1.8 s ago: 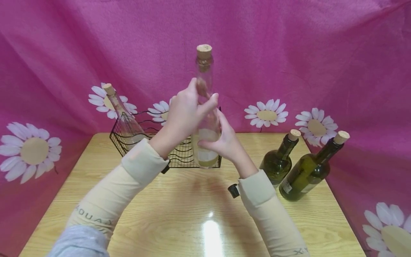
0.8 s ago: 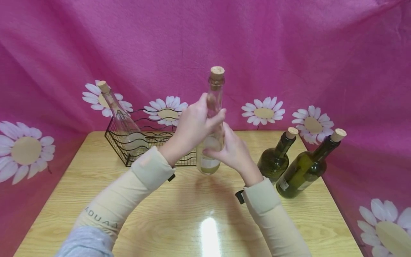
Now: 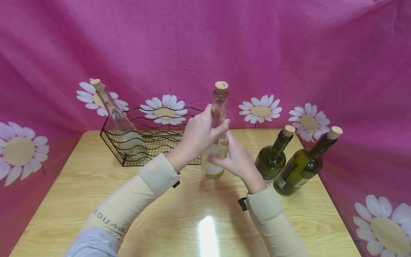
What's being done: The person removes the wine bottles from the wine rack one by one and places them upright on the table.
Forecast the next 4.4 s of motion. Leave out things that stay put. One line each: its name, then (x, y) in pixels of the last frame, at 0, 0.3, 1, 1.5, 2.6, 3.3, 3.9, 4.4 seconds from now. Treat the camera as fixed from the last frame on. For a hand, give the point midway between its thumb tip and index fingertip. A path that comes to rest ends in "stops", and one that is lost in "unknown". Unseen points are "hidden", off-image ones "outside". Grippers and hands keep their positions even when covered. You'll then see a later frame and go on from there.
clear glass bottle with short cork: (216, 139) (217, 143) (222, 151) (225, 155) (228, 161) (229, 159) (231, 159) (233, 159)
left hand: (225, 119) (226, 124) (230, 135) (233, 139) (237, 145) (240, 144) (243, 142) (245, 143)
right hand: (216, 142) (218, 145) (223, 152) (226, 155) (228, 160) (230, 159) (231, 160) (234, 160)

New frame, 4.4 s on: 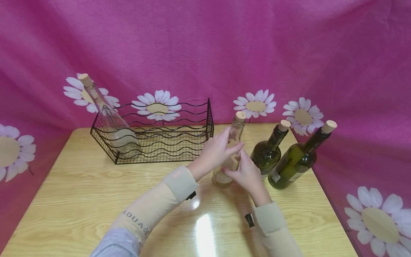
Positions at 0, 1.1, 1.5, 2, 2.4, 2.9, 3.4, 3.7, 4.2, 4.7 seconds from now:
left hand: (241, 139) (237, 138) (239, 141) (243, 143) (225, 141) (196, 134) (186, 136) (179, 136) (172, 137) (154, 130)
right hand: (229, 156) (241, 144) (244, 144) (248, 147) (225, 148) (205, 128) (214, 119) (217, 121) stops

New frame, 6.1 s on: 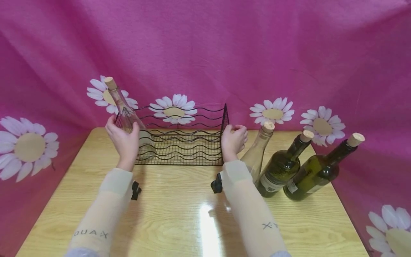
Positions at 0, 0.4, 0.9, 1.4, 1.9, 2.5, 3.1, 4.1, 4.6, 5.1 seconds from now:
clear glass bottle with tall cork: (130, 121) (130, 121) (130, 121) (131, 121) (131, 121) (132, 121) (134, 120) (135, 114) (136, 110) (135, 105)
left hand: (131, 119) (132, 117) (132, 114) (134, 112) (136, 112) (136, 111) (139, 110) (141, 105) (142, 101) (141, 97)

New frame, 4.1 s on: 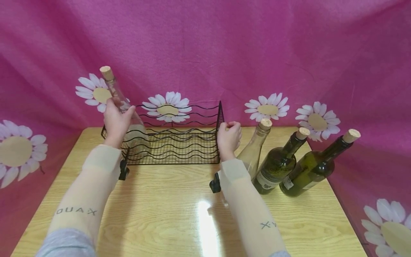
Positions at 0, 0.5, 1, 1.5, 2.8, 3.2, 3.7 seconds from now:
clear glass bottle with tall cork: (127, 114) (127, 109) (126, 104) (125, 98) (127, 87) (126, 80) (130, 76)
left hand: (133, 104) (133, 100) (132, 96) (132, 90) (134, 76) (135, 69) (139, 64)

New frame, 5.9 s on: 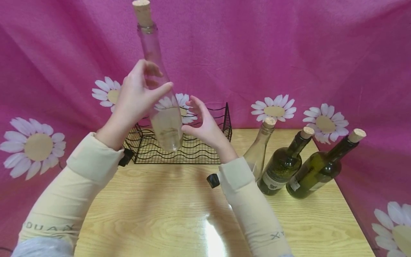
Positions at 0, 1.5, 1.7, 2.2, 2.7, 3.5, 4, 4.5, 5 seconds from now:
clear glass bottle with tall cork: (160, 93) (190, 121) (192, 126) (196, 137) (201, 144) (210, 155) (213, 158) stops
left hand: (170, 80) (200, 112) (202, 117) (206, 126) (210, 135) (218, 148) (222, 152) stops
right hand: (189, 109) (191, 130) (192, 134) (196, 142) (201, 148) (209, 156) (213, 158) (215, 158) (216, 157)

